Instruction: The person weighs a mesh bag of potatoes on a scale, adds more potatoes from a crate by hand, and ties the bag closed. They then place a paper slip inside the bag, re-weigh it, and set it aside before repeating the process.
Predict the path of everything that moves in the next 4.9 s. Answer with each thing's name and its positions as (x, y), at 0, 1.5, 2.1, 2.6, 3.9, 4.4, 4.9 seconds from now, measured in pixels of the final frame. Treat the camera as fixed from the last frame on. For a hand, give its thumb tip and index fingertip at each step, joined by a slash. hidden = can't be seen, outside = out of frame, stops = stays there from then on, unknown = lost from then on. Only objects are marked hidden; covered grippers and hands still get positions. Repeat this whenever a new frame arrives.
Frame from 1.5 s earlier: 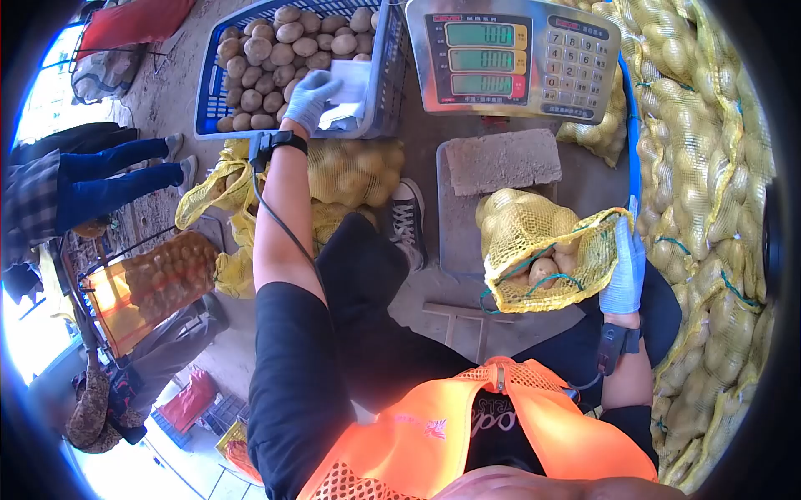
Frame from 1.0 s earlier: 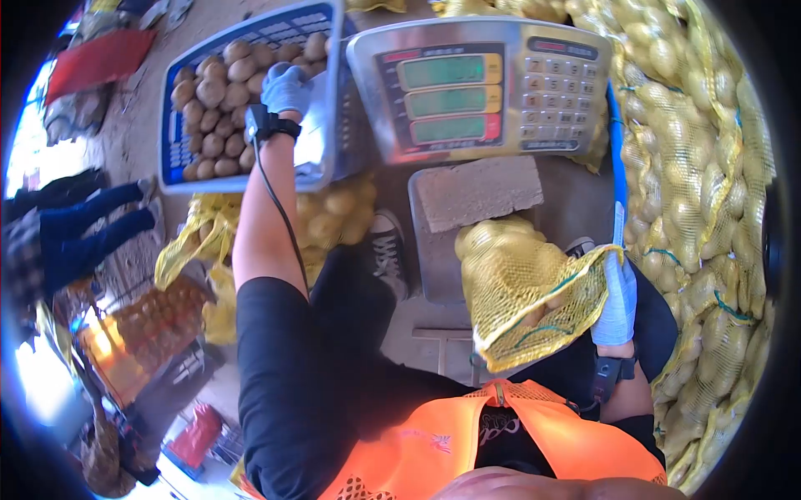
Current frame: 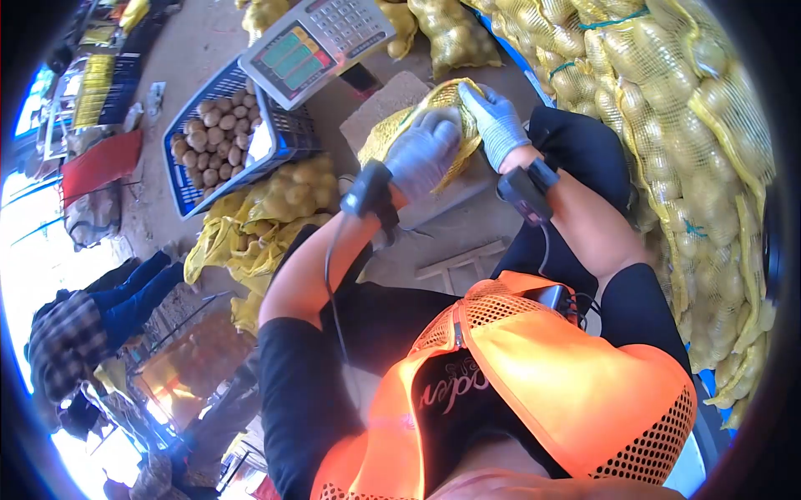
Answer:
yellow mesh bag of potatoes: (419, 135) (416, 196) (403, 168) (403, 156) (429, 165) (446, 178) (416, 160)
left hand: (454, 144)/(454, 135) (353, 105)/(368, 124) (391, 195)/(389, 185) (469, 146)/(474, 134) (259, 92)/(262, 100) (448, 154)/(464, 126) (363, 107)/(368, 99)
right hand: (461, 91)/(452, 88) (433, 143)/(418, 107) (408, 101)/(417, 112) (407, 123)/(410, 127) (409, 147)/(405, 152) (409, 133)/(407, 158) (426, 163)/(413, 138)

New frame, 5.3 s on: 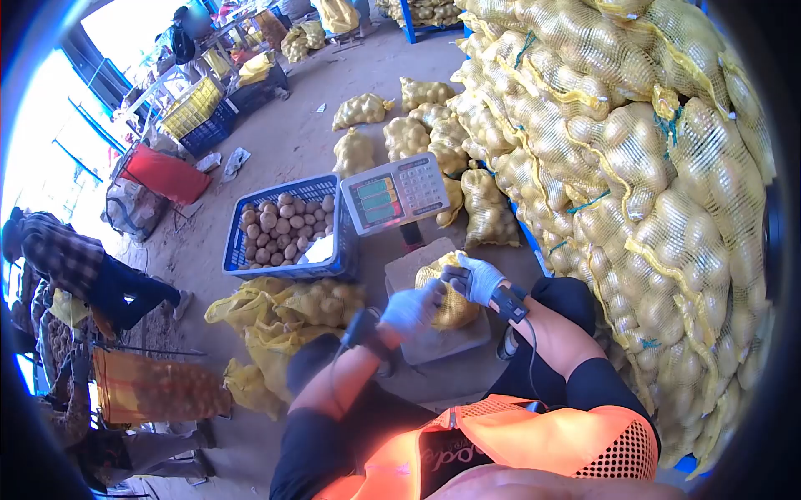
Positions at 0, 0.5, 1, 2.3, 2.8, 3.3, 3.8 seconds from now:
left hand: (434, 305)/(440, 292) (449, 266)/(453, 255) (427, 283)/(426, 282) (464, 303)/(456, 318) (427, 326)/(453, 323) (345, 115)/(389, 99) (256, 350)/(257, 349)
right hand: (463, 251)/(451, 261) (453, 260)/(447, 277) (450, 285)/(448, 270) (445, 265)/(444, 267) (448, 297)/(445, 296) (486, 110)/(499, 50) (576, 273)/(583, 256)

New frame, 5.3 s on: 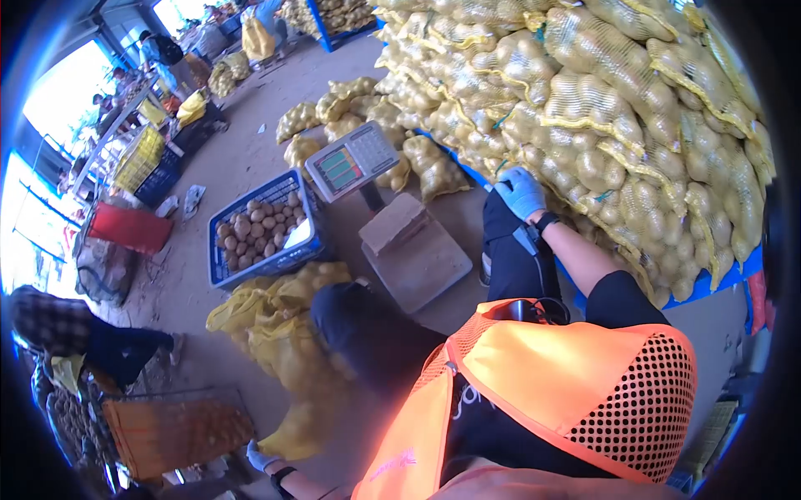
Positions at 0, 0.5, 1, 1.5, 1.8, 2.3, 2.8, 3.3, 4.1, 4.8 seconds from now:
yellow mesh bag of potatoes: (298, 429) (280, 437) (373, 248) (412, 225) (413, 229) (406, 233) (400, 233) (409, 209) (394, 208) (395, 212)
left hand: (249, 439)/(253, 438) (176, 474)/(164, 455) (328, 216)/(330, 207) (440, 228)/(441, 223) (452, 249)/(453, 238) (416, 255)/(417, 238) (423, 249)/(416, 238) (401, 207)/(401, 206) (384, 220)/(374, 220) (387, 220)/(376, 216)
right hand: (499, 185)/(504, 182) (434, 247)/(428, 233) (409, 228)/(399, 267) (423, 228)/(408, 257) (423, 229)/(411, 260) (438, 209)/(430, 236) (423, 222)/(422, 225) (411, 181)/(408, 185) (409, 164)/(412, 167) (409, 168)/(412, 171)

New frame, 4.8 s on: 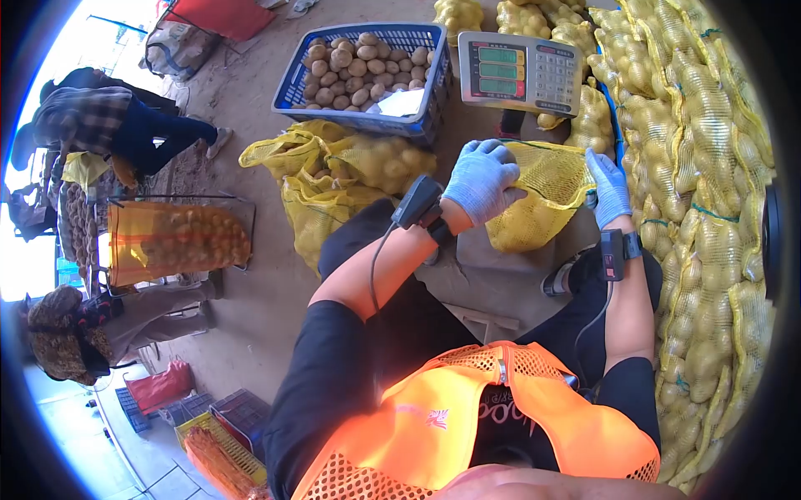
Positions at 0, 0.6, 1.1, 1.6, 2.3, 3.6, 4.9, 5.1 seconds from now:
yellow mesh bag of potatoes: (536, 196) (547, 200) (544, 194) (527, 182) (516, 167) (565, 188) (535, 203) (532, 193)
handful of two potatoes: hidden hidden hidden hidden (364, 47) (554, 181) hidden hidden
left hand: (520, 198)/(510, 182) (515, 225)/(531, 199) (497, 145)/(487, 127) (401, 102)/(389, 97) (383, 48)/(357, 45) (548, 175)/(551, 162) (414, 81)/(405, 75) (426, 58)/(412, 51)
right hand: (588, 154)/(588, 160) (583, 167)/(579, 171) (600, 181)/(612, 168) (570, 194)/(569, 168) (554, 170)/(548, 153) (574, 220)/(587, 170) (570, 219)/(568, 207) (565, 206)/(566, 200)

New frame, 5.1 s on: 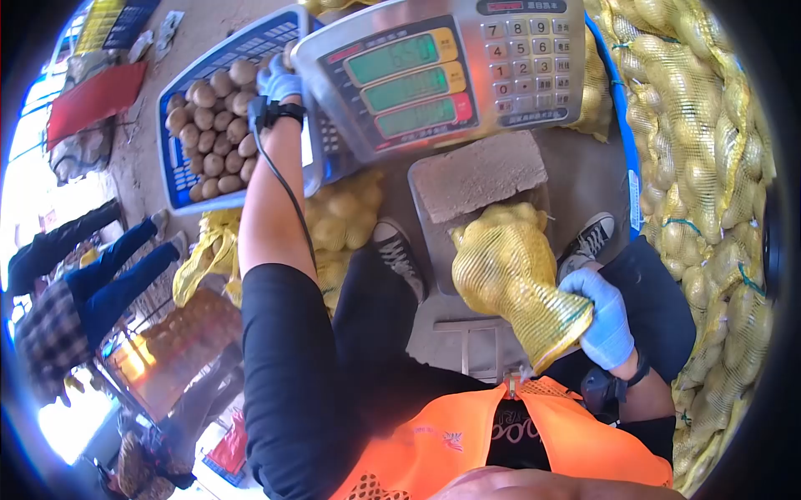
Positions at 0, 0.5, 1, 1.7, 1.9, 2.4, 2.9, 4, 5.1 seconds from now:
yellow mesh bag of potatoes: (513, 278) (512, 260) (543, 301) (548, 362) (572, 360) (561, 368) (523, 399) (524, 340) (504, 284)
handful of two potatoes: hidden hidden (251, 133) (503, 272) (503, 272) (503, 272) (503, 272) (503, 272) hidden
left hand: (298, 60)/(277, 58) (282, 55)/(265, 58) (238, 124)/(269, 108) (515, 358)/(513, 337) (556, 339)/(553, 301) (557, 377)/(559, 337) (339, 396)/(352, 362) (415, 331)/(409, 290) (223, 125)/(234, 129)
right hand: (562, 306)/(565, 297) (548, 306)/(557, 281) (568, 300)/(579, 293) (600, 329)/(602, 302) (635, 297)/(640, 273) (620, 303)/(617, 272) (722, 289)/(708, 242) (606, 318)/(614, 307) (605, 265)/(617, 252)

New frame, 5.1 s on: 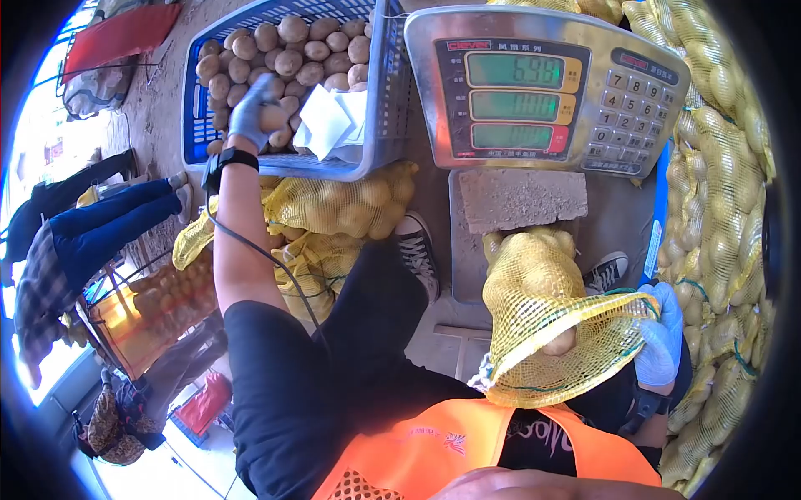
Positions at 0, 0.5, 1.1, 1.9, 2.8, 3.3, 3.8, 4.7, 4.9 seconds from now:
yellow mesh bag of potatoes: (551, 319) (558, 334) (567, 322) (554, 301) (554, 301) (554, 301) (554, 301) (561, 282) (559, 284)
white paper slip: (329, 120) (314, 108) (583, 396) (568, 414) (568, 414) (568, 414) (568, 414) hidden hidden
left hand: (263, 82)/(274, 89) (299, 123)/(306, 108) (597, 402)/(597, 375) (344, 436)/(311, 440) (348, 443)/(321, 439) (360, 451)/(324, 454) (357, 450)/(329, 450) (585, 397)/(589, 389) (576, 440)/(583, 433)
right hand: (645, 323)/(653, 312) (645, 342)/(646, 325) (638, 384)/(637, 374) (728, 361)/(722, 334) (673, 324)/(672, 300) (661, 340)/(658, 309) (650, 342)/(649, 318) (628, 394)/(618, 392) (640, 376)/(610, 369)

